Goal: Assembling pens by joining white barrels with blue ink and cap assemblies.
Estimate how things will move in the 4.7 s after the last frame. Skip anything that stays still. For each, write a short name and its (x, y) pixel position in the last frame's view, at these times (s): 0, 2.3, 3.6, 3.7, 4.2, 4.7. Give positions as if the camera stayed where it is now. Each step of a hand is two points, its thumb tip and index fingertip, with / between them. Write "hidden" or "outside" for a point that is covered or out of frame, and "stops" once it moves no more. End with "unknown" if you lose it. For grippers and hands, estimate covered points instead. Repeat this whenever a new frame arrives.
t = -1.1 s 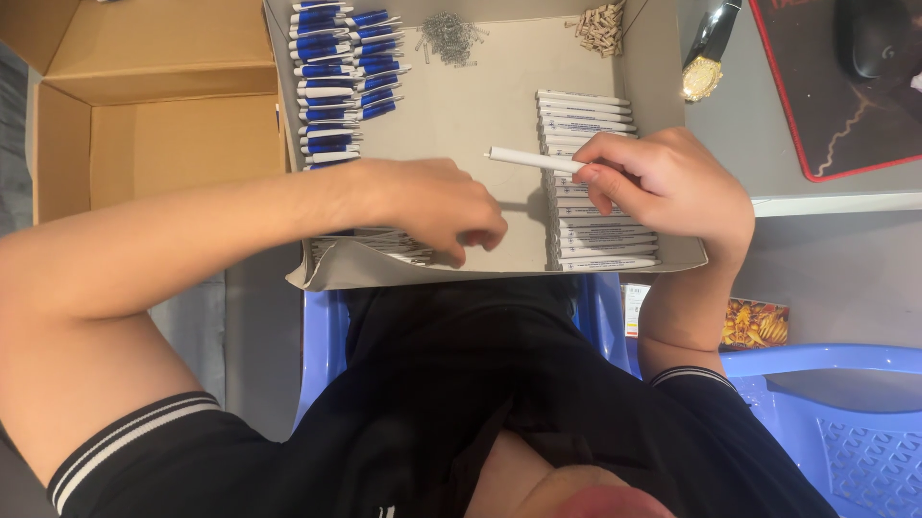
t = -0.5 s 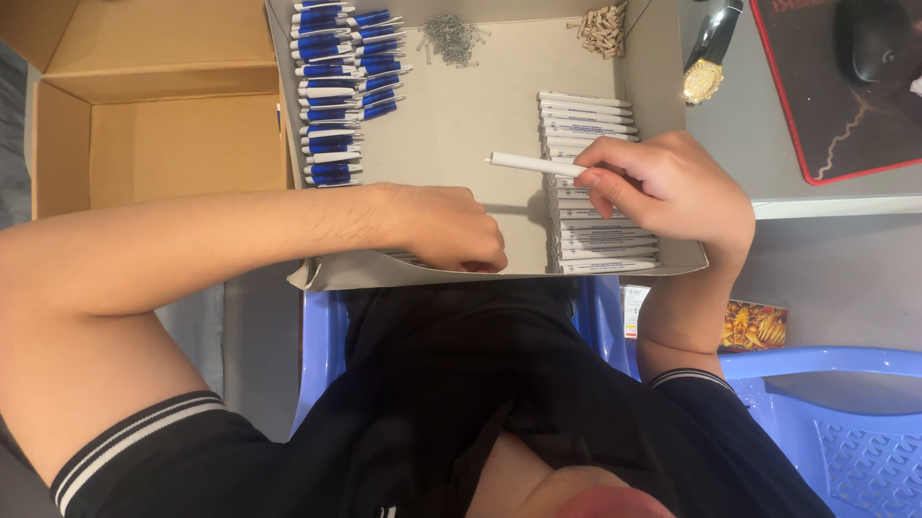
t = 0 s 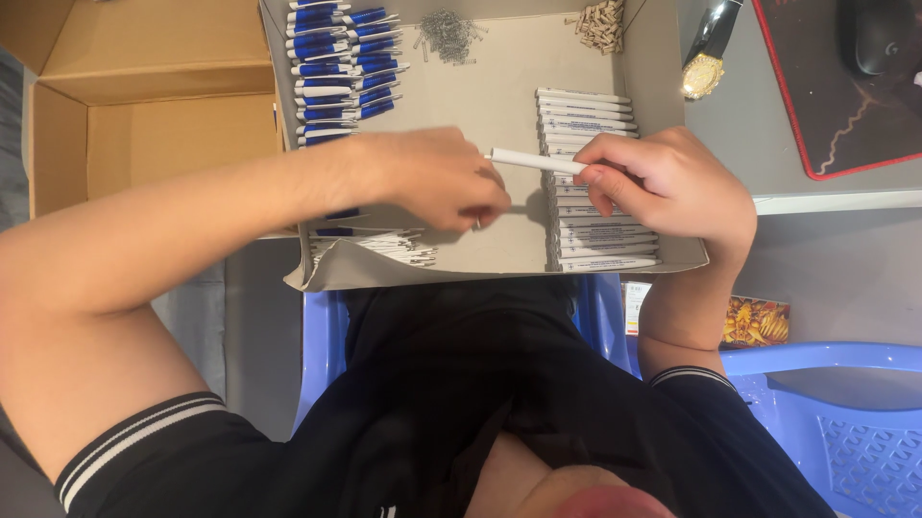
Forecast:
white pen barrel: (555, 164) (550, 169) (572, 184) (576, 185) (585, 188) (589, 184)
thin white ink refill: (477, 223) hidden hidden hidden hidden (518, 192)
left hand: (468, 224)/(470, 224) (570, 27)/(537, 41) (490, 185)/(491, 189) (501, 192)/(499, 194) (506, 192)/(514, 200) (485, 190)/(486, 193)
right hand: (594, 166)/(583, 185) (585, 173)/(583, 184) (577, 188)/(580, 183) (576, 191)/(579, 180) (576, 194)/(575, 182) (579, 188)/(579, 185)

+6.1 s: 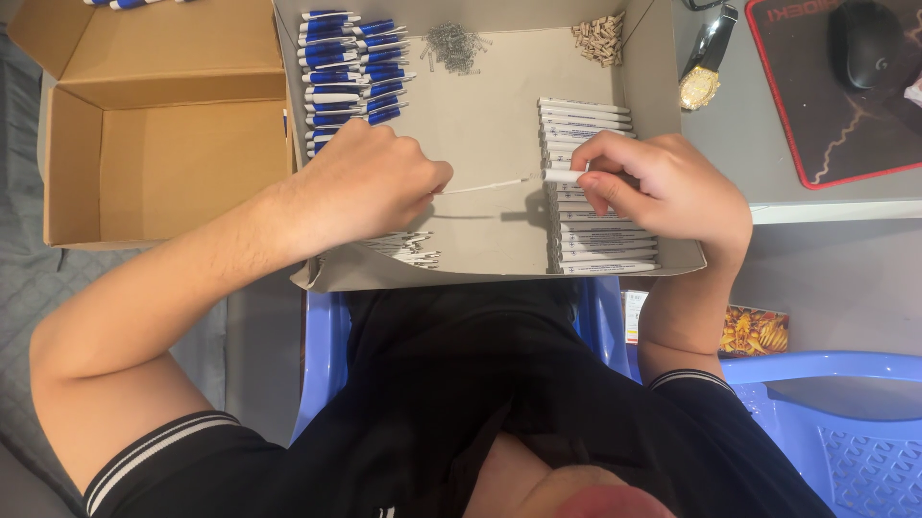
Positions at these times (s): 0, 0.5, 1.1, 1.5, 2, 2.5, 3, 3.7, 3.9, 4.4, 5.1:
thin white ink refill: (475, 187) (436, 206) hidden hidden hidden hidden hidden hidden hidden hidden hidden
left hand: (419, 195)/(424, 187) (387, 193)/(387, 191) (344, 214)/(347, 218) (343, 220)/(343, 220) (361, 228)/(363, 230) (515, 214)/(516, 199) (514, 202)/(513, 207) (426, 81)/(413, 91) (406, 56)/(391, 66) (410, 47)/(390, 49) (427, 30)/(409, 39)
right hand: (590, 173)/(581, 173) (589, 175)/(578, 172) (587, 184)/(574, 180) (586, 185)/(573, 183) (586, 185)/(573, 181) (582, 192)/(575, 183) stops

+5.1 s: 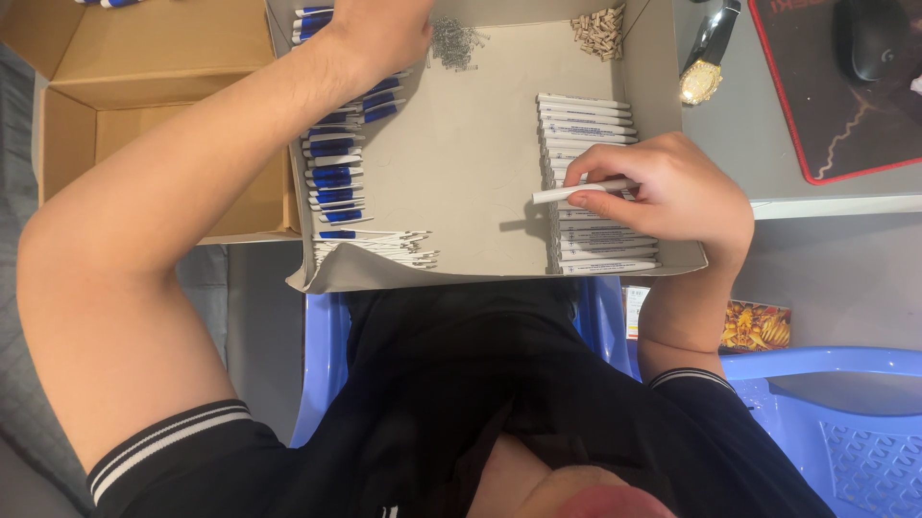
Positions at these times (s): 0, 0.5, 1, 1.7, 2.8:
white pen barrel: (586, 189) (586, 188) (586, 188) (587, 189) (596, 220)
left hand: (423, 25)/(405, 34) (413, 18)/(410, 31) (360, 39)/(361, 47) (378, 68)/(386, 61) (163, 44)/(154, 31)
right hand: (581, 194)/(574, 183) (576, 197)/(576, 186) (575, 197)/(576, 187) (578, 195)/(576, 185) (588, 217)/(596, 218)

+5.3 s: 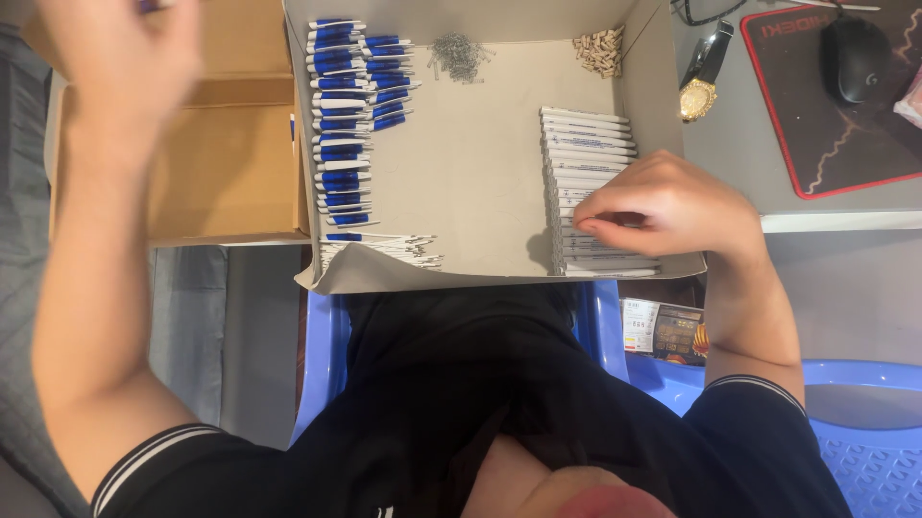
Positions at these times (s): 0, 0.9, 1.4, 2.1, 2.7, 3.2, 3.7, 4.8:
right hand: (583, 219)/(580, 226) (575, 214)/(589, 212) (570, 213)/(584, 213) (576, 191)/(593, 216) (578, 186)/(601, 220) (585, 184)/(601, 216) stops

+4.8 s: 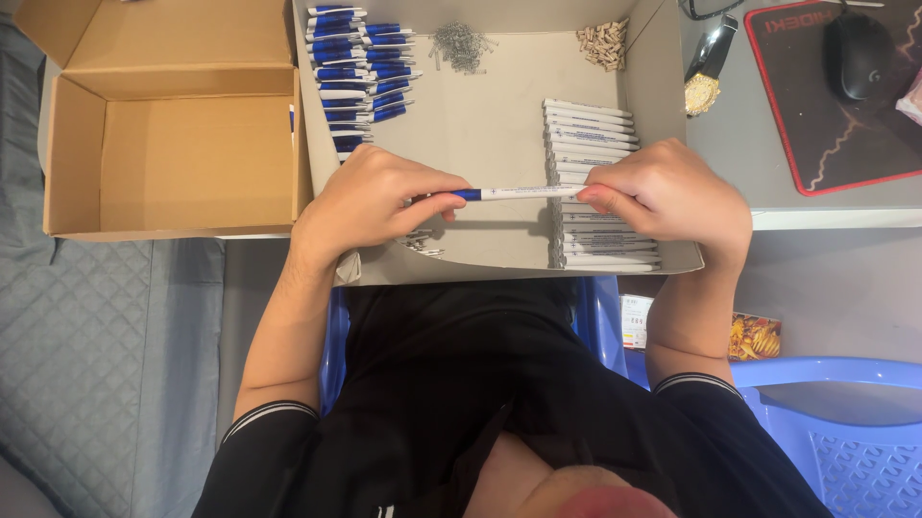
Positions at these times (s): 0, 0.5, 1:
left hand: (458, 200)/(472, 194) (462, 205)/(479, 177) (463, 200)/(464, 182)

